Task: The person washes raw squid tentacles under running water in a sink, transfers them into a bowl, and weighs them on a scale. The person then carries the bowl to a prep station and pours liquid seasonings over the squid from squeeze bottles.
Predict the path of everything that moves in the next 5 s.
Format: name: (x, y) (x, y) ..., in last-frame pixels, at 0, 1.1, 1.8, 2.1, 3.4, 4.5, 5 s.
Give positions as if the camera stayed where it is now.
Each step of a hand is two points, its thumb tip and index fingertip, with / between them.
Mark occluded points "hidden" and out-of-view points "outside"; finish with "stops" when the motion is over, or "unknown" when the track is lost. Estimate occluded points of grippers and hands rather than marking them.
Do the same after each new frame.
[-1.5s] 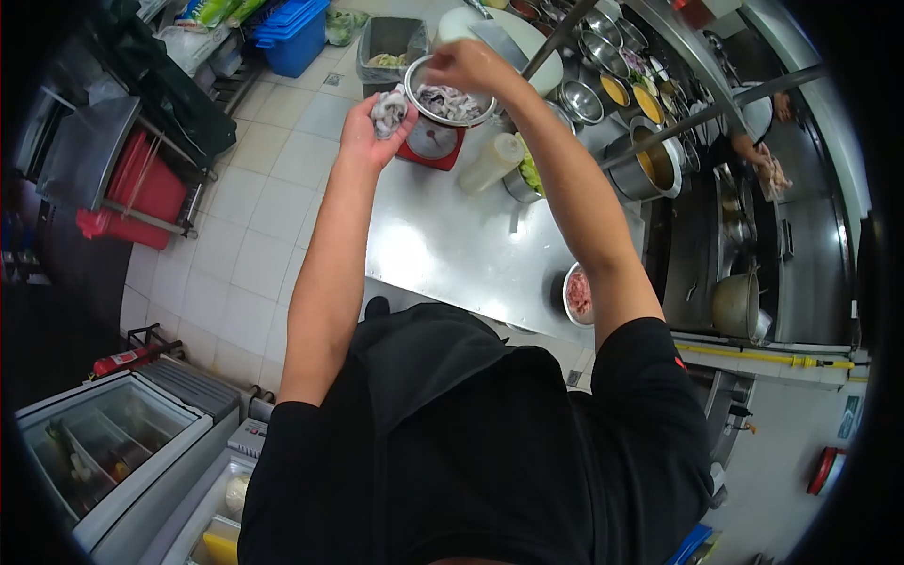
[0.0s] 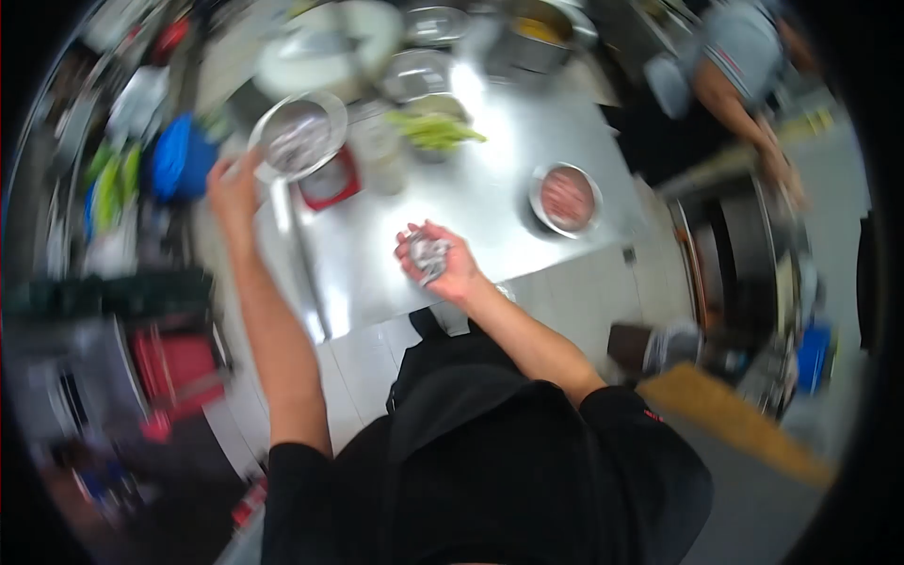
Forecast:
steel bowl of squid: (298, 137) (650, 162) (741, 217) (754, 227) (781, 332) (748, 308) (691, 265)
handful of raw squid: (428, 256) (692, 330) (741, 324) (792, 323) hidden hidden hidden
left hand: (260, 149)/(251, 159) (625, 164)/(621, 161) (734, 210)/(733, 204) (749, 225)/(745, 216) (783, 321)/(783, 311) (750, 298)/(747, 298) (679, 271)/(679, 260)
right hand: (432, 217)/(414, 223) (696, 332)/(701, 325) (745, 325)/(744, 318) (801, 327)/(796, 322) (781, 321)/(781, 318) (759, 296)/(757, 295) (685, 264)/(687, 245)

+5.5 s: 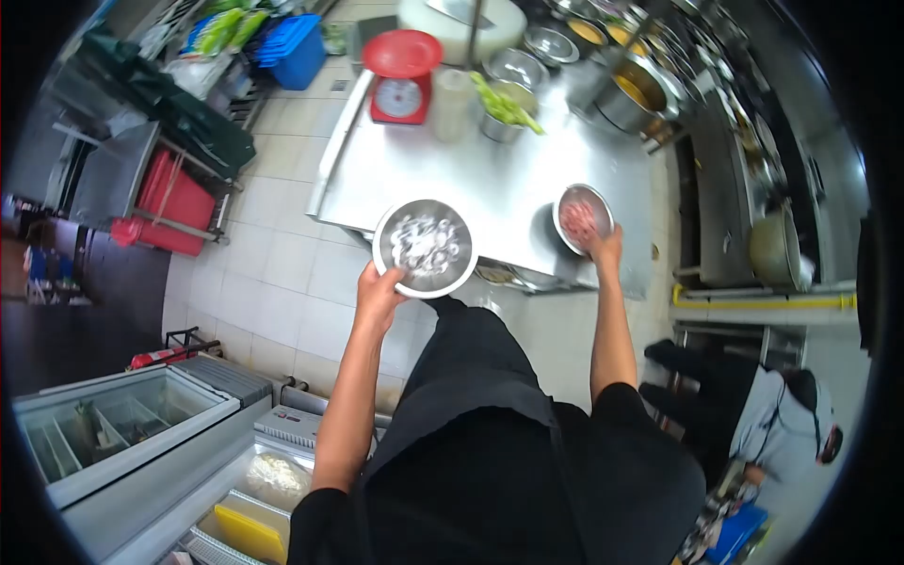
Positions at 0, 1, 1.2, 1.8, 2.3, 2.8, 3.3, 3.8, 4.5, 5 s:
steel bowl of squid: (424, 249) (195, 177) (194, 132) (239, 31) outside outside outside outside outside outside
steel bowl of raw red meat: (582, 219) (302, 119) (304, 104) (313, 16) outside outside outside outside outside outside
left hand: (401, 264)/(400, 248) (189, 191)/(192, 181) (184, 148)/(187, 140) (229, 39)/(232, 37) outside outside outside outside outside outside
right hand: (591, 227)/(613, 219) (317, 110)/(325, 105) (311, 101)/(317, 98) (321, 8)/(324, 7) outside outside outside outside outside outside

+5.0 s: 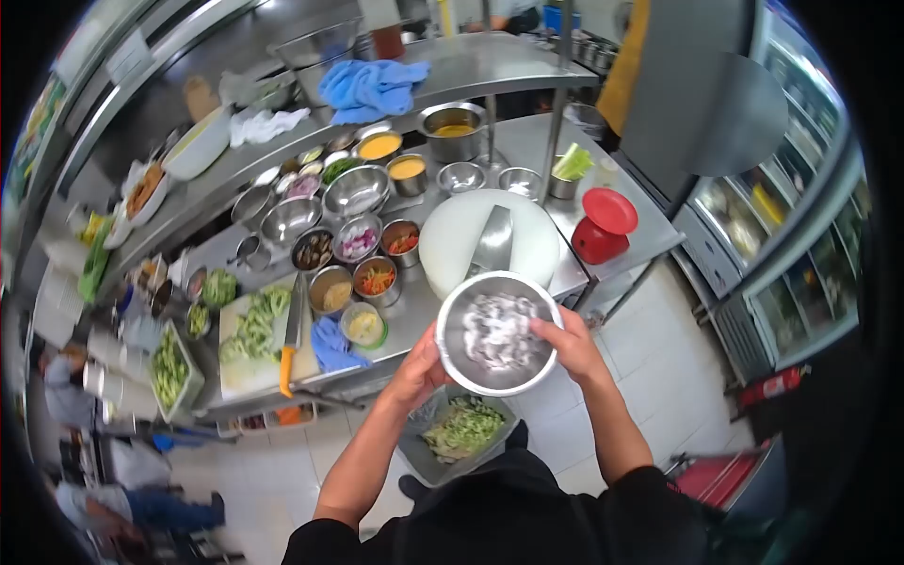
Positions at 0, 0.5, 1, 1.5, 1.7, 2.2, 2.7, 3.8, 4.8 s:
steel bowl of squid: (499, 335) (388, 340) (375, 346) (395, 265) (406, 221) (414, 245) (437, 164) (373, 319) (364, 351)
large squeeze bottle of brown sauce: (383, 28) (383, 28) (383, 28) (476, 39) (590, 75) (585, 102) (608, 22) (446, 10) (446, 10)
left hand: (431, 333)/(454, 316) (347, 357)/(362, 332) (343, 377)/(347, 354) unknown
right hand: (536, 323)/(525, 308) (441, 71)/(450, 51) (380, 59)/(392, 46) unknown

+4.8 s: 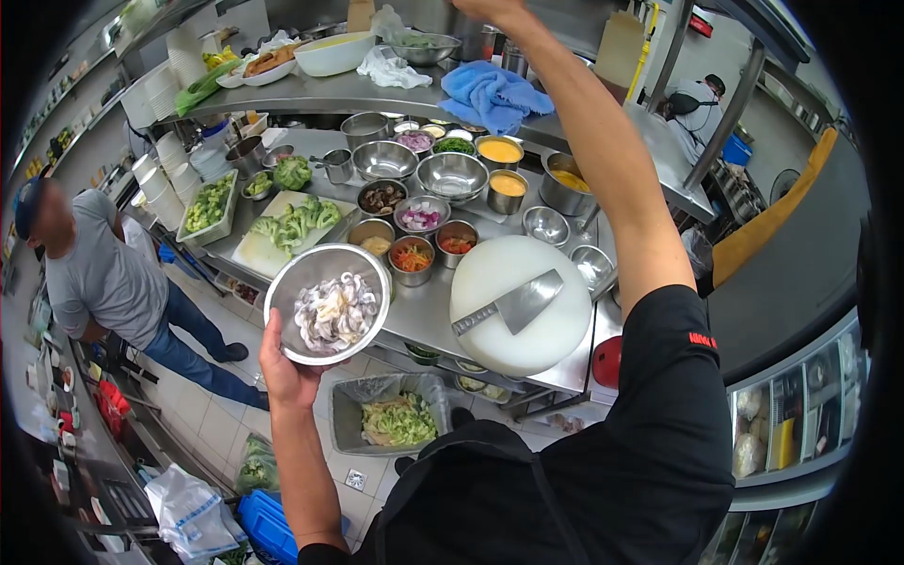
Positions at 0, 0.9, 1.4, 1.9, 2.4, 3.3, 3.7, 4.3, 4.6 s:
steel bowl of squid: (328, 304) (286, 383) (299, 435) (302, 434) (303, 453) (336, 433) (350, 479) (441, 537) (491, 502)
metal spoon: hidden (484, 194) (514, 192) (509, 192) (512, 181) (484, 192) stops
left hand: (272, 307)/(305, 288) (275, 411)/(273, 381) (296, 460)/(291, 436) (299, 463)/(295, 440) (307, 479)/(303, 461) (320, 465)/(326, 443) (338, 511)/(339, 491) (415, 553)/(420, 533) (461, 524)/(465, 502)
right hand: (452, 38)/(460, 33) (497, 220)/(500, 218) (512, 226)/(515, 224) (512, 231)/(512, 224) (515, 213)/(516, 208) (440, 232)/(435, 215) (371, 417)/(349, 407) (571, 446)/(572, 432) (684, 352)/(692, 345)

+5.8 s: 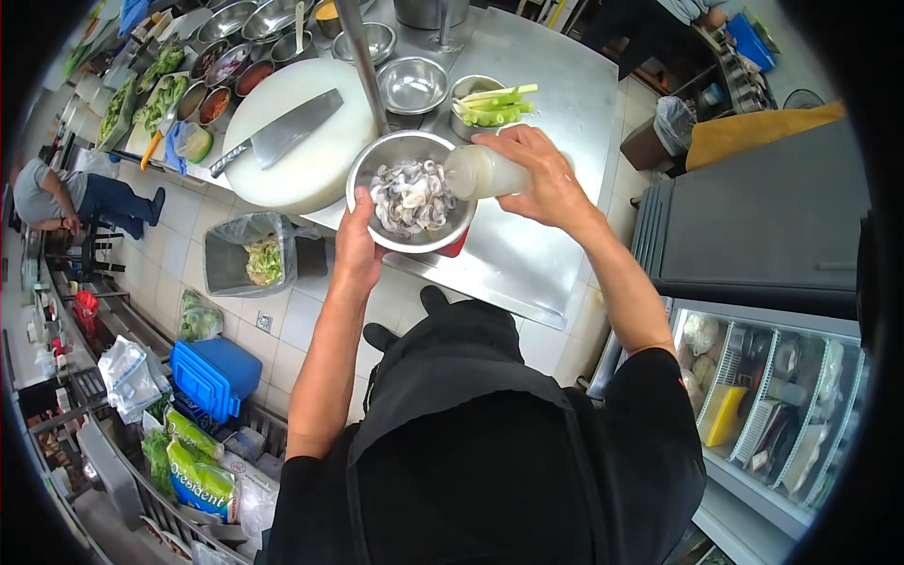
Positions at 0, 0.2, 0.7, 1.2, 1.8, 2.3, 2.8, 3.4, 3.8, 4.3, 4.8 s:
steel bowl of squid: (411, 192) (421, 195) (505, 257) (639, 282) (665, 277) (624, 265) (658, 259) (648, 264) (657, 261) (671, 266) (646, 239)
beige translucent squeeze bottle: (492, 172) (503, 151) (477, 140) stops
glass refrigerator door: (770, 403) (770, 403) (770, 403) (770, 403) (784, 399) (789, 381) (720, 492) outside (730, 537) stops
white translucent squeeze bottle: hidden hidden (794, 385) (794, 385) (794, 385) (794, 385) (794, 385) (794, 385) (794, 385) (805, 384) (785, 324)
left hand: (358, 184)/(381, 179) (363, 191)/(390, 185) (452, 233)/(465, 223) (616, 254)/(620, 256) (644, 266)/(635, 260) (593, 246)/(596, 246) (644, 222)/(644, 234) (641, 225)/(639, 242) (644, 230)/(637, 237) (655, 240)/(647, 244) (622, 212)/(620, 217)
right hand: (510, 182)/(486, 136) (496, 170)/(502, 121) (688, 301)/(716, 293) (770, 431)/(778, 432) (800, 307)/(808, 295) (830, 277)/(830, 279) (605, 402)/(623, 407) (581, 418)/(585, 425) (801, 381)/(806, 397) (813, 372)/(821, 389) (773, 319)/(803, 311)

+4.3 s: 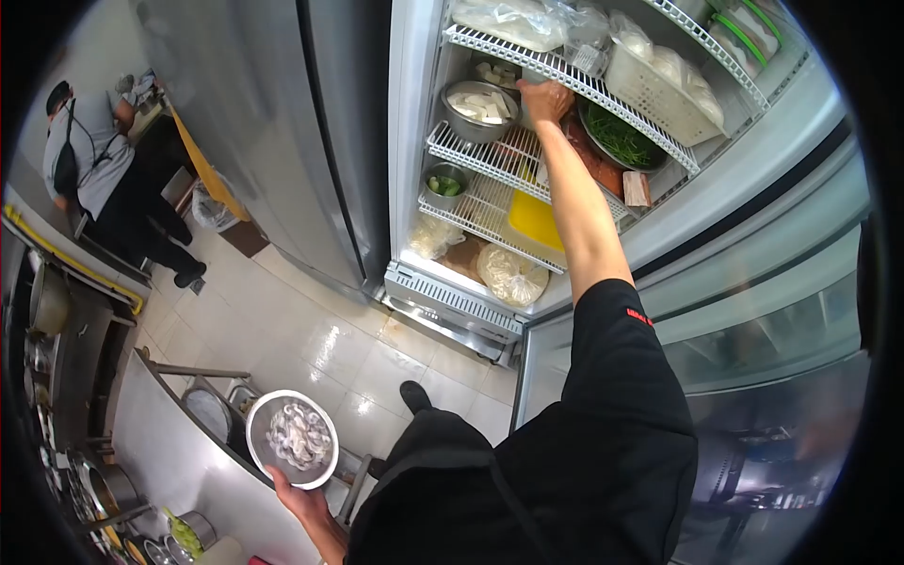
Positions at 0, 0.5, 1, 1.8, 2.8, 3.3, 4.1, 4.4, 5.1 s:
steel bowl of squid: (292, 439) (268, 472) (269, 520) (274, 530) (280, 537) stops
glass refrigerator door: (727, 367) (727, 367) (727, 367) (727, 367) (727, 367) (644, 412) (398, 505) stops
white translucent squeeze bottle: (534, 96) (355, 300) (246, 494) (256, 518) (223, 520) (223, 520) (223, 520) (220, 526) (250, 522)
left hand: (266, 465)/(277, 443) (244, 500)/(253, 479) (254, 543)/(256, 525) (264, 554)/(268, 538) (321, 541)/(319, 535) (345, 513)/(340, 501) (380, 559)/(375, 559) outside outside
right hand: (518, 81)/(550, 63) (345, 327)/(328, 261) (252, 511)/(233, 519) (266, 516)/(235, 527) (509, 492)/(527, 485) (454, 487)/(459, 458) (315, 381)/(294, 357) (231, 527)/(193, 501) (250, 506)/(239, 521)

